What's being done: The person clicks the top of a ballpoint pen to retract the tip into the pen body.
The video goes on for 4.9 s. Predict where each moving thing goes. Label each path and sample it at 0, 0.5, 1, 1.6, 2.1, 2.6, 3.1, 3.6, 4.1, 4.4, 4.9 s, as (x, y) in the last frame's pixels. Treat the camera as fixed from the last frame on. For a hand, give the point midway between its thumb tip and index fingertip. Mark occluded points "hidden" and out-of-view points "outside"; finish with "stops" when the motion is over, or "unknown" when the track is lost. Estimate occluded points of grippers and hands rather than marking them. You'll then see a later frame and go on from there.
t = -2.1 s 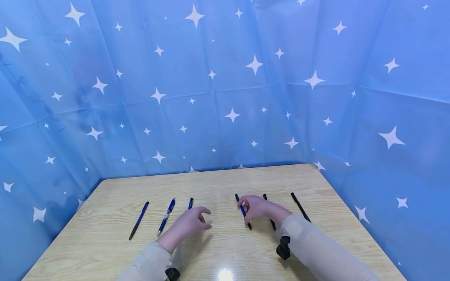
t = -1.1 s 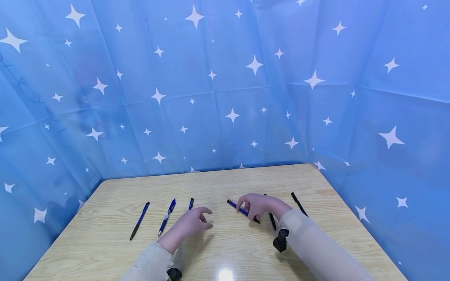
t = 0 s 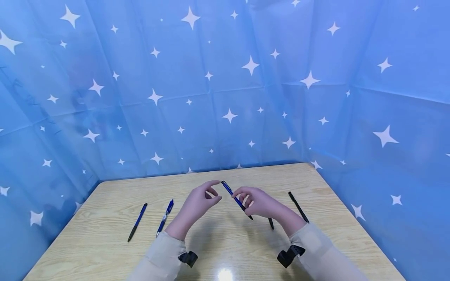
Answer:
blue ballpoint pen with black grip: (237, 200) (234, 195) (231, 192) (228, 189) (228, 191) (229, 194) (229, 196) (229, 196) (241, 192) (245, 193) (248, 201)
left hand: (227, 190) (229, 179) (230, 174) (229, 171) (229, 173) (230, 176) (230, 178) (227, 178) (217, 181) (217, 190) (219, 212)
right hand: (244, 206) (241, 202) (237, 201) (236, 201) (236, 201) (236, 204) (236, 206) (237, 208) (244, 196) (248, 194) (252, 203)

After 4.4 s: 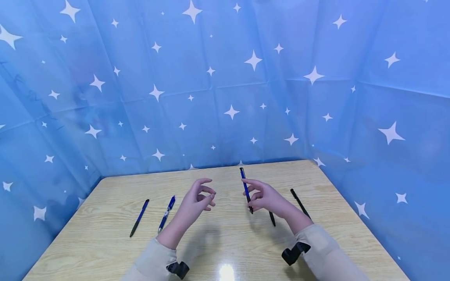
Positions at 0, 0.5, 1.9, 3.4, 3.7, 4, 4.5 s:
blue ballpoint pen with black grip: (247, 190) (250, 199) (249, 210) stops
left hand: (219, 188) (220, 209) (221, 217) (246, 215) stops
right hand: (250, 192) (254, 201) (249, 213) (270, 214) (271, 214) (272, 213) (275, 213)

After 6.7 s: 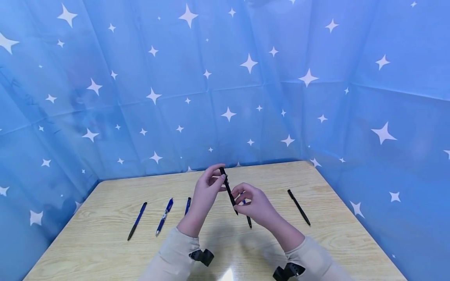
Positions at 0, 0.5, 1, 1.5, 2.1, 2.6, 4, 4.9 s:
black ballpoint pen: (229, 191) (226, 188) (224, 188) (223, 188) (223, 189) (223, 191) (249, 195) (270, 202)
left hand: (231, 170) (229, 168) (225, 169) (224, 171) (224, 171) (225, 173) (214, 192) (206, 212)
right hand: (238, 201) (235, 200) (233, 200) (232, 200) (232, 201) (233, 202) (255, 200) (276, 207)

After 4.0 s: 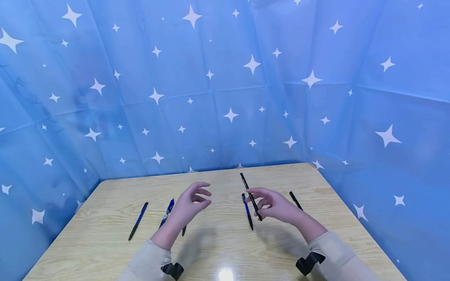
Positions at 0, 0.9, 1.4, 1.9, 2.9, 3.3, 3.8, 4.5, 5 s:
black ballpoint pen: (251, 197) (272, 203) (274, 206) stops
black ballpoint pen: (300, 206) (300, 206) (300, 206) (300, 206) (300, 206) (299, 209) (298, 210) (296, 212) (282, 209)
left hand: (216, 193) (207, 213) (206, 216) (207, 216) (222, 217) (226, 221) (226, 221) (229, 220) (234, 212)
right hand: (256, 202) (277, 208) (279, 213) (278, 215) (302, 214) (302, 217) (303, 219) (304, 219) (290, 216)

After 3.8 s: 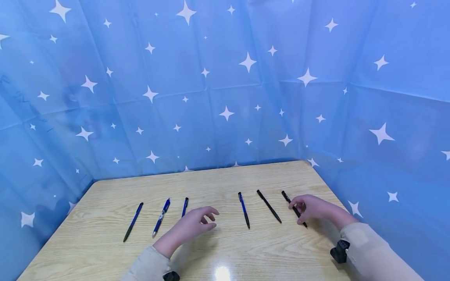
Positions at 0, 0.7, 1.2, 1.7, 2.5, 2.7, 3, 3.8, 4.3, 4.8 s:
black ballpoint pen: (295, 208) (292, 210) (278, 207) (263, 208) (240, 203) (234, 198) (228, 197) (223, 198) stops
left hand: (223, 221) (226, 219) (231, 211) (236, 201) (235, 184) (233, 180) (228, 176) (225, 179) (225, 182) (225, 184)
right hand: (299, 217) (300, 217) (286, 214) (271, 216) (249, 213) (242, 209) (235, 208) (230, 213) stops

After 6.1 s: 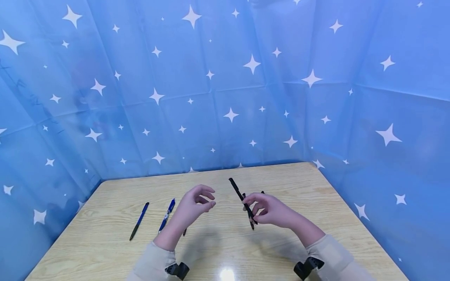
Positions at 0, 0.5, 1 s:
black ballpoint pen: (243, 201) (265, 199) (281, 201)
left hand: (221, 197) (212, 209) (207, 220)
right hand: (253, 211) (274, 207) (291, 209)

